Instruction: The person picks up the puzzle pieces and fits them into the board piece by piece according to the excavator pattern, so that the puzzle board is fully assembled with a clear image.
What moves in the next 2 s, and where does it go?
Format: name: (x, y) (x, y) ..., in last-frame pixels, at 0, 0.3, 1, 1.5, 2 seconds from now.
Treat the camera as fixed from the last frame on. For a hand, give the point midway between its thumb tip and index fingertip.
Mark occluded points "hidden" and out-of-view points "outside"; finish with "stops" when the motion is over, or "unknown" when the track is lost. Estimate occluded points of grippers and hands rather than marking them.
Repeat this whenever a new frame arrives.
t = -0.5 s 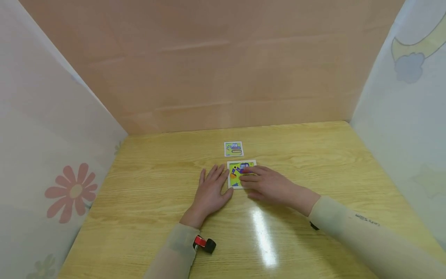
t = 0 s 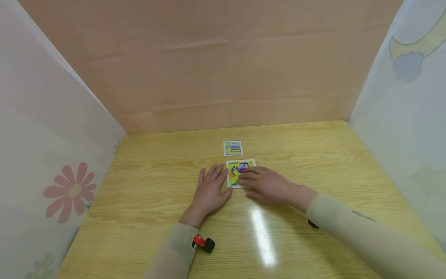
right hand: (247, 189) (246, 188) (247, 188) (255, 190) (256, 190)

